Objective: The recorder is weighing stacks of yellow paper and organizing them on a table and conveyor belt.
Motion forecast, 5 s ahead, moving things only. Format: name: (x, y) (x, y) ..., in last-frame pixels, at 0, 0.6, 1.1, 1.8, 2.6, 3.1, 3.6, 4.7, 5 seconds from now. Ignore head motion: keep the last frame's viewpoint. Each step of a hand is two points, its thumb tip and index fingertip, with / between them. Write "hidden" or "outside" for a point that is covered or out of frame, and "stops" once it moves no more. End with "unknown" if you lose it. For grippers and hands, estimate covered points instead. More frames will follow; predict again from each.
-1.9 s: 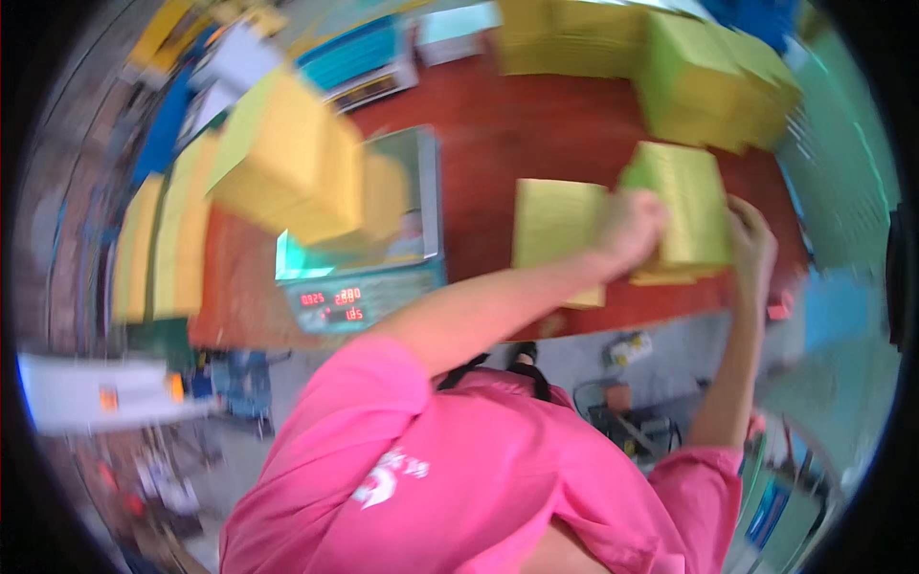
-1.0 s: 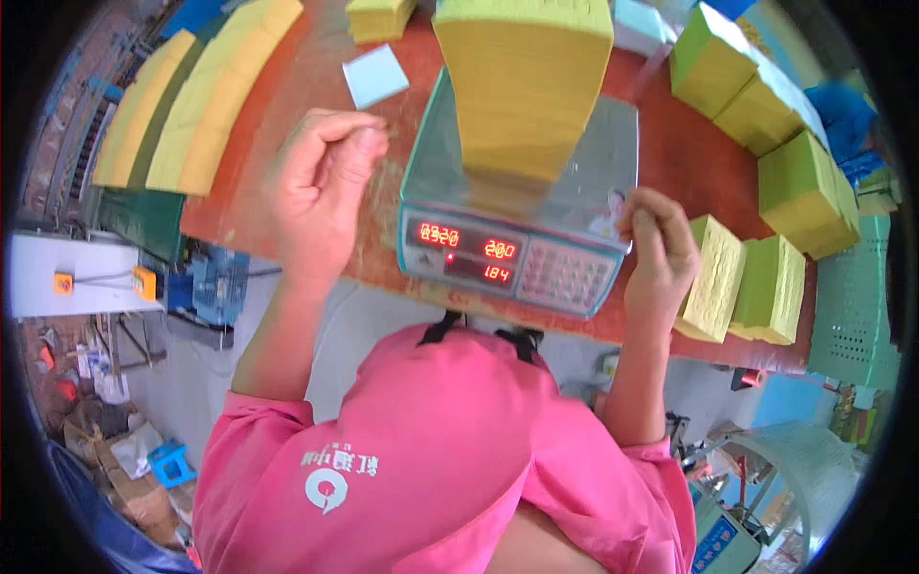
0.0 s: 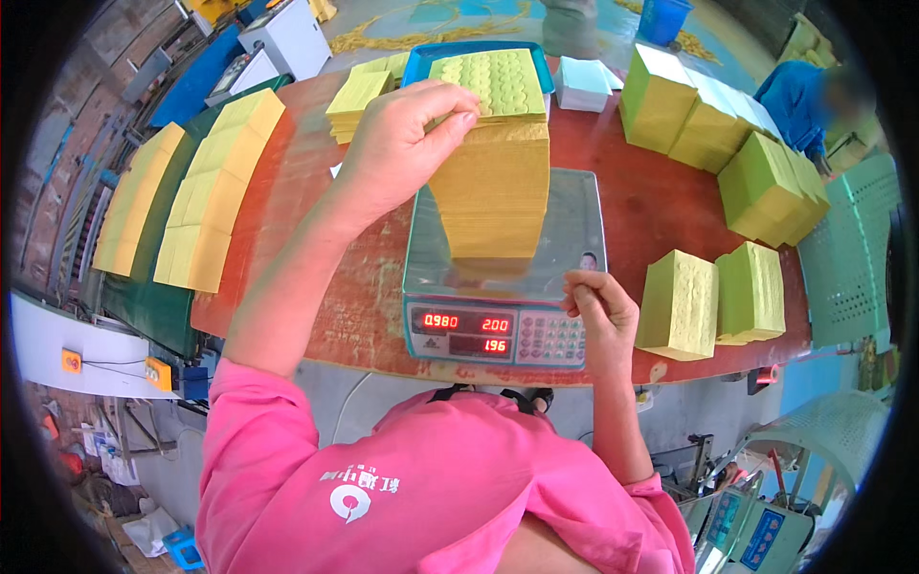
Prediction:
thin bunch of yellow paper sheets: (491, 86) (499, 92) (491, 82) (490, 88) (492, 80) (521, 176) (786, 274) (766, 283) (762, 284)
left hand: (468, 124)/(470, 114) (484, 142)/(480, 111) (463, 115)/(466, 110) (469, 136)/(472, 116) (466, 118)/(462, 112) (491, 278)/(502, 255) (616, 305)/(631, 297) (747, 323)/(749, 287) (745, 338)/(751, 301)
right hand: (578, 288)/(571, 279) (599, 280)/(567, 273) (580, 291)/(555, 287) (563, 269)/(533, 266) (561, 277)/(537, 273) (576, 226)/(552, 202) (795, 311)/(795, 292) (778, 309)/(783, 292) (778, 314)/(782, 296)

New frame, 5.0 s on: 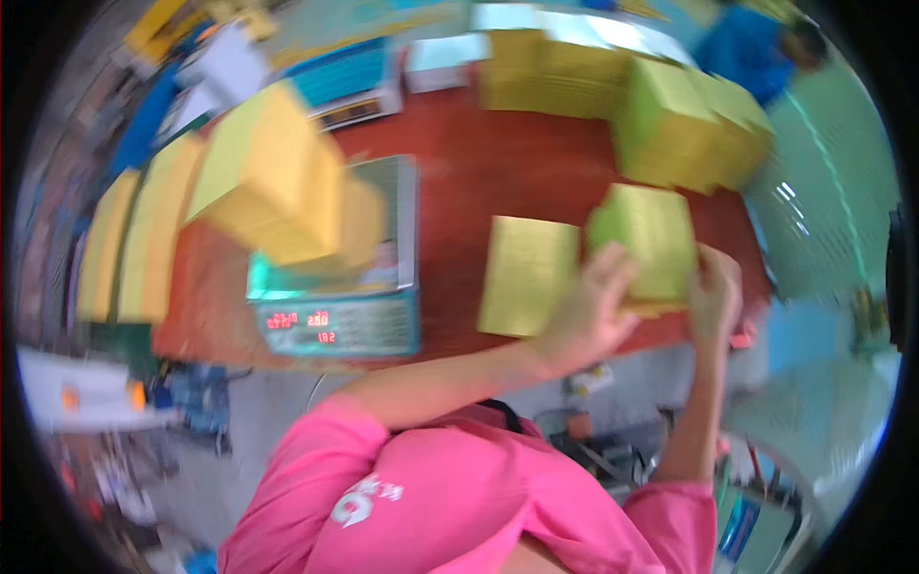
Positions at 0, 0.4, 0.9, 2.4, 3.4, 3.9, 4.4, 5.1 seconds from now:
tall stack of yellow paper: (270, 175) (270, 175) (270, 175) (287, 171) (300, 210) (300, 210) (300, 210) (269, 211)
left hand: (627, 312)/(627, 262) (308, 380)/(333, 373) (193, 267)/(185, 220) (192, 175)/(218, 141) (184, 198)/(194, 162) (205, 234)/(221, 213) (176, 174)/(208, 164) (213, 188)/(242, 190)
right hand: (698, 274)/(702, 251) (580, 253)/(573, 228) (319, 230)/(332, 184) (268, 166)/(290, 128) (283, 175)/(291, 133) (332, 213)/(349, 181) (349, 150)/(360, 133) (331, 244)/(346, 217)

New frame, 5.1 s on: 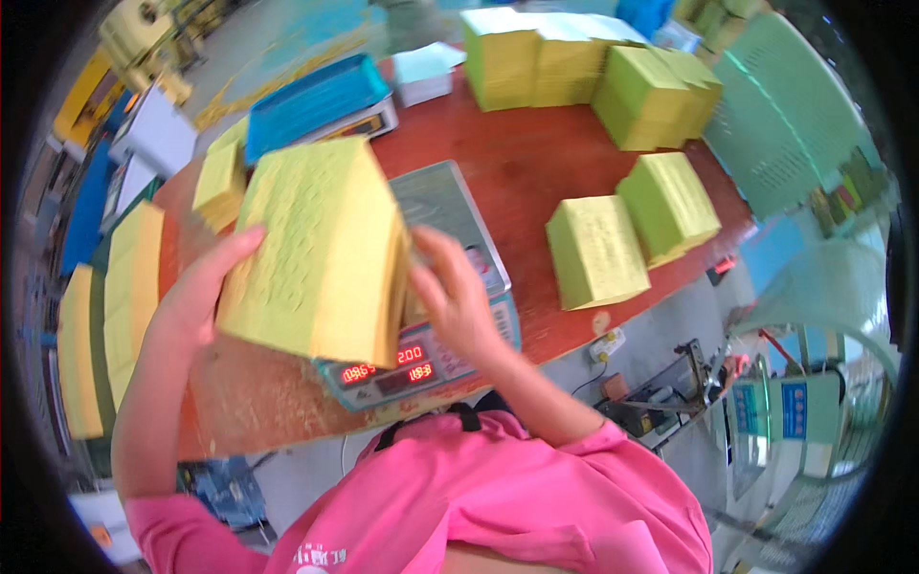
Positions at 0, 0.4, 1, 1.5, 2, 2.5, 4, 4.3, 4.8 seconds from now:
tall stack of yellow paper: (319, 251) (334, 253) (515, 86) (560, 107) (599, 109) (621, 102) hidden hidden hidden
left hand: (251, 229)/(278, 231) (258, 229)/(294, 234) (454, 77)/(467, 74) (556, 77)/(554, 94) (607, 75)/(591, 94) (618, 78)/(589, 88) (144, 386)/(131, 381) (166, 504)/(156, 502) (183, 507)/(171, 504)
right hand: (417, 269)/(419, 238) (412, 339)/(390, 347) (602, 124)/(583, 136) (604, 141)/(588, 153) (625, 162)/(619, 167) (676, 139)/(670, 139) (194, 424)/(192, 430) (175, 468)/(171, 470) (176, 497)/(165, 498)

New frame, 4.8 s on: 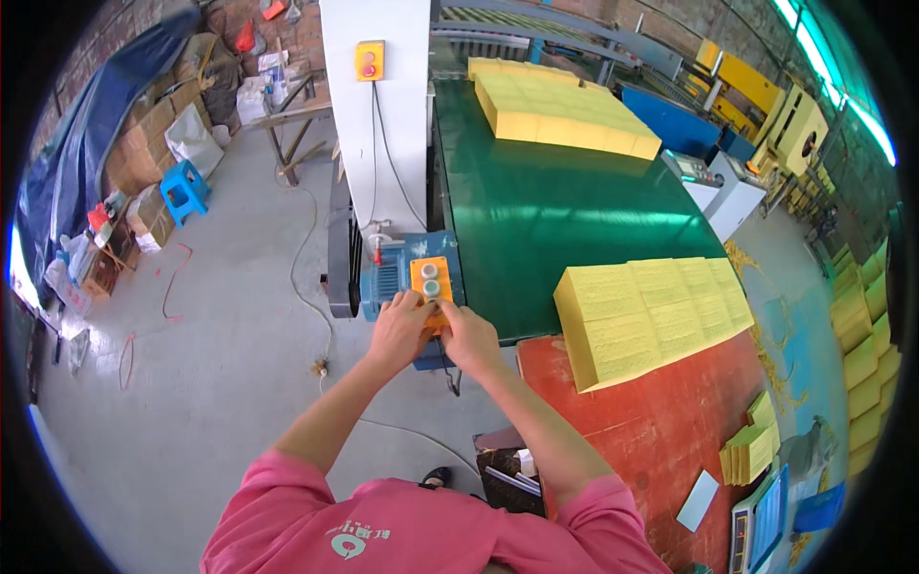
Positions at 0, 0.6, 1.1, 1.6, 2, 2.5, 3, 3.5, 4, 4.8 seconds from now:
right hand: (445, 324)/(444, 299) (439, 319)/(439, 295) (427, 321)/(435, 296) stops

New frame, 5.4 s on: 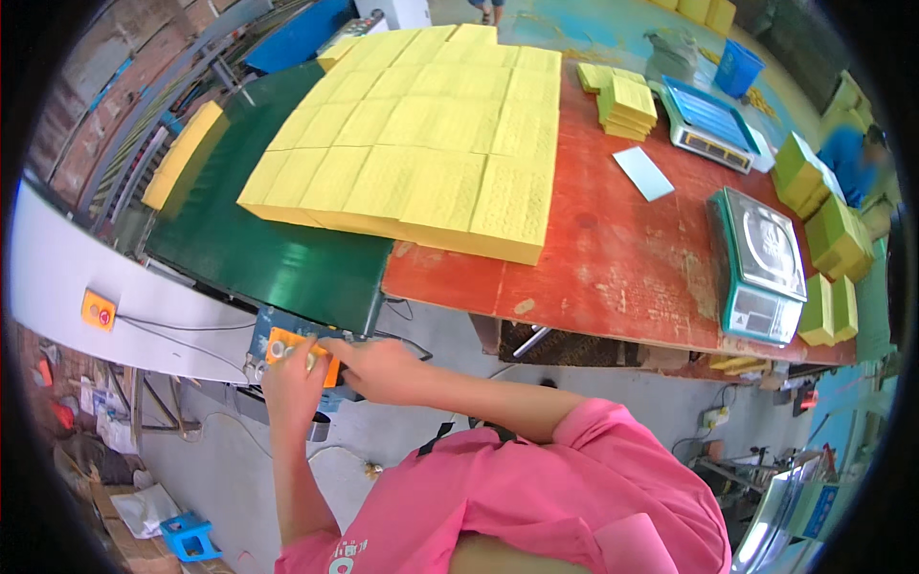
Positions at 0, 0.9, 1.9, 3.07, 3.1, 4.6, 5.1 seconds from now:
short stack of yellow paper: (511, 212) (528, 246) (758, 256) (779, 240) stops
short stack of yellow paper: (526, 131) (526, 131) (526, 131) (531, 153) (530, 154) (609, 307) (601, 327)
left hand: (330, 358)/(316, 337) (522, 223)/(515, 199) (716, 262)/(715, 253) (547, 152)/(506, 127) (547, 153)/(508, 127) (555, 337)/(564, 337) (566, 358)/(569, 346)
right hand: (353, 373)/(334, 340) (557, 234)/(558, 216) (777, 316)/(785, 278) (724, 268)/(719, 236) (714, 267)/(709, 235) (642, 300)/(633, 276) (630, 329)/(628, 305)

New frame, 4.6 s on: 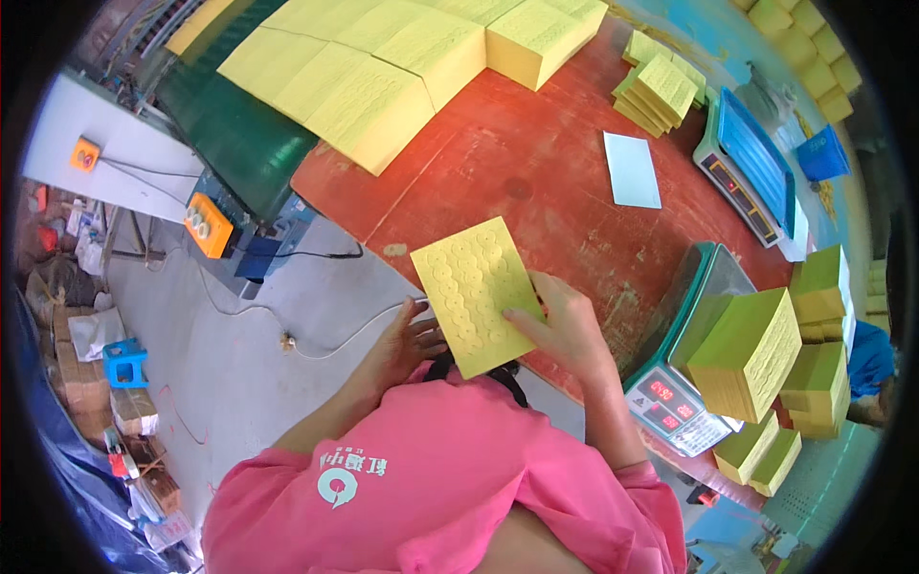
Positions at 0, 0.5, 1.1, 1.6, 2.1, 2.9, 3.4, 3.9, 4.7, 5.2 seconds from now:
short stack of yellow paper: (744, 353) (744, 353) (744, 353) (744, 353) (744, 353) (726, 366) (751, 374) (752, 382) stops
short stack of yellow paper: (478, 297) (455, 315) (514, 329) (823, 357) (815, 361) (800, 319) (815, 342) (803, 361) stops
left hand: (409, 297)/(438, 300) (406, 323)/(431, 312) (407, 299)/(450, 279) (838, 312)/(813, 305) (831, 327)/(801, 298) (754, 270)/(754, 269) (767, 268)/(760, 257) (679, 334)/(683, 327) (695, 370)/(699, 366) (815, 356)/(836, 327)
right hand: (510, 313)/(523, 279) (481, 335)/(505, 306) (564, 343)/(562, 315) (810, 370)/(802, 346) (795, 359)/(785, 340) (797, 346)/(790, 315) (792, 370)/(787, 341) (691, 462)/(687, 443) (665, 469)/(660, 452) (682, 463)/(673, 453)

